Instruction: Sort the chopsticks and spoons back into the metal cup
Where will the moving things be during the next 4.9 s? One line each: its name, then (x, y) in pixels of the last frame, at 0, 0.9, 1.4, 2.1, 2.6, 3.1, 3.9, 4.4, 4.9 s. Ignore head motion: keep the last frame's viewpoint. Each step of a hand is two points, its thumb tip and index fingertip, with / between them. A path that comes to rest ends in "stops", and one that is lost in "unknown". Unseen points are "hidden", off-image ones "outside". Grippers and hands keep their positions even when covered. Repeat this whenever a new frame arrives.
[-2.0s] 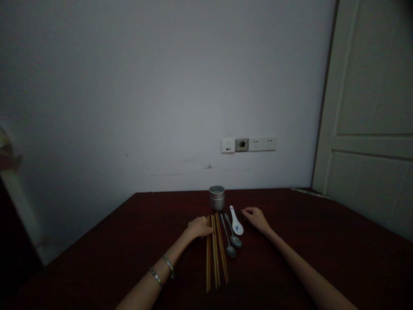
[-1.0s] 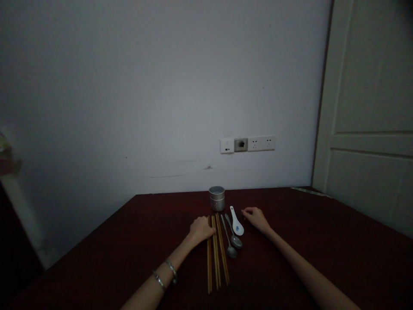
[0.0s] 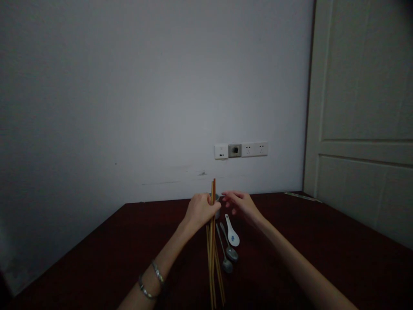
pair of wooden chopsticks: (212, 232) (221, 227) stops
left hand: (215, 204)/(212, 209) (225, 206)/(223, 210) (229, 210)/(230, 215) (228, 211)/(227, 216) (230, 214)/(220, 214) (231, 217)/(228, 217) (228, 212)/(226, 220) (228, 211)/(227, 219) (227, 211)/(230, 215)

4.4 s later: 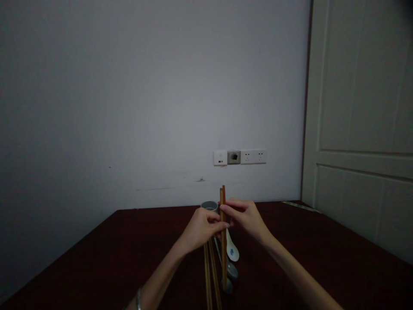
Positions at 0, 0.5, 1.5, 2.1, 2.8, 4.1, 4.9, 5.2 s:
pair of wooden chopsticks: (223, 239) (223, 239) (222, 239) (214, 200) (206, 191) (205, 200) stops
left hand: (230, 224)/(229, 232) (229, 224)/(231, 228) (228, 226)/(229, 232) (202, 203)/(202, 211) (185, 215)/(186, 225) stops
right hand: (222, 207)/(221, 212) (222, 209)/(220, 215) (220, 211)/(219, 217) (216, 181)/(214, 180) (205, 173)/(205, 174) (204, 188)/(204, 190) (204, 192)/(205, 192) (204, 193)/(204, 192)

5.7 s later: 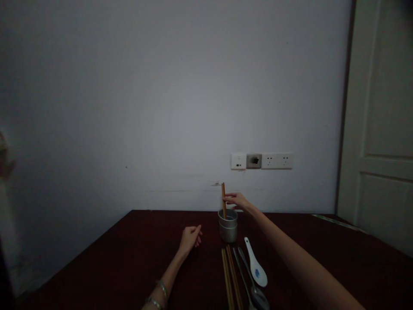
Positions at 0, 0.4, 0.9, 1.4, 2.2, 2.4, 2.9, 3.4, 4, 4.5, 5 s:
pair of wooden chopsticks: (227, 283) (227, 283) (227, 283) (227, 283) (228, 299) (227, 299) (225, 300) (227, 279) (244, 259) (247, 255) (247, 254)
left hand: (201, 224)/(201, 235) (202, 225)/(202, 235) (203, 229)/(204, 237) (227, 263)/(221, 269) (232, 266)/(225, 266) (232, 267)/(226, 267) (230, 262)/(225, 263) (232, 231)/(229, 238) (246, 223)/(244, 228) (252, 220)/(254, 225) (252, 225)/(249, 223)
right hand: (224, 198)/(225, 197) (254, 214)/(252, 213) (271, 249)/(267, 242) (271, 249)/(266, 242) (272, 250)/(267, 242) (272, 250)/(267, 242) (272, 249)/(267, 242) (261, 237)/(255, 230) (247, 247)/(236, 240) (250, 243)/(240, 246) (246, 245)/(240, 247)

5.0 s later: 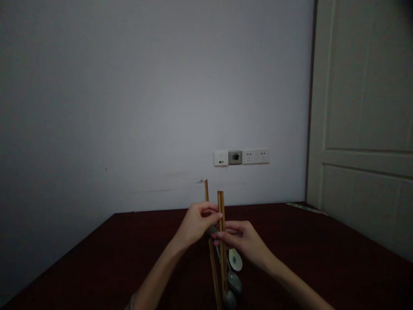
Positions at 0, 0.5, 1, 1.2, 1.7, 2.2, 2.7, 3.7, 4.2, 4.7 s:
pair of wooden chopsticks: (223, 244) (224, 244) (223, 244) (223, 245) (223, 245) (221, 247) (221, 249) (217, 252) (214, 246) (211, 244)
left hand: (223, 216)/(222, 214) (226, 216)/(222, 215) (227, 217)/(223, 216) (227, 218)/(223, 215) (227, 219)/(221, 217) (227, 216)/(225, 212) (225, 214)/(225, 216) (225, 219)/(226, 221) (220, 214)/(221, 214) (216, 210)/(216, 213)
right hand: (217, 234)/(214, 237) (217, 235)/(215, 240) (218, 236)/(216, 242) (217, 237)/(216, 244) (218, 238)/(215, 243) (217, 242)/(213, 247) (215, 243)/(212, 246) (218, 206)/(215, 205) (221, 205)/(217, 203) (209, 234)/(207, 232)

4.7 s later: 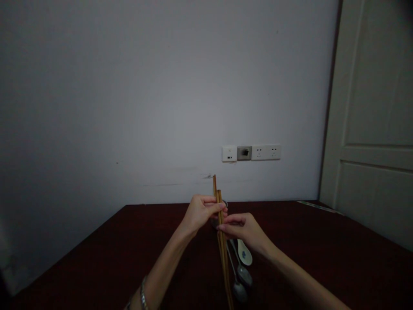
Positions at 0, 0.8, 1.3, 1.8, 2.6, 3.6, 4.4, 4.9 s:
pair of wooden chopsticks: (223, 238) (211, 222) (218, 179) (218, 194) (217, 198) stops
left hand: (227, 204)/(227, 207) (211, 197)/(213, 195) (197, 201)/(198, 206) (199, 209)/(200, 217) (200, 216)/(200, 223) (199, 217)/(201, 223) (201, 219)/(202, 224) (221, 244)/(216, 250)
right hand: (221, 228)/(218, 226) (214, 213)/(213, 214) (220, 170)/(220, 171) (219, 187)/(220, 188) (217, 193)/(217, 194) (219, 194)/(219, 194) (257, 211)/(257, 214) (256, 213)/(255, 218)

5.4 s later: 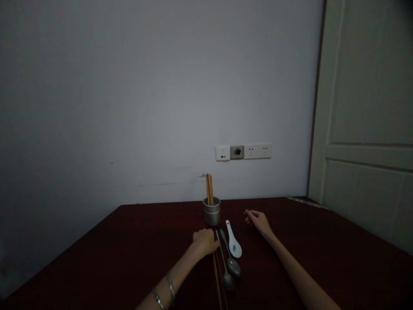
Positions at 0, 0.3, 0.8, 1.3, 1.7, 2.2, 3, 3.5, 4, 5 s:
pair of wooden chopsticks: (217, 266) (217, 267) (215, 267) (213, 251) (211, 239) (218, 234) stops
right hand: (246, 210)/(245, 215) (246, 211)/(244, 215) (245, 211)/(244, 216) (247, 206)/(245, 207) (218, 229)/(208, 217) (216, 226)/(209, 227) (215, 227)/(210, 222) (215, 228)/(210, 224) (214, 229)/(209, 224) (219, 195)/(216, 183)

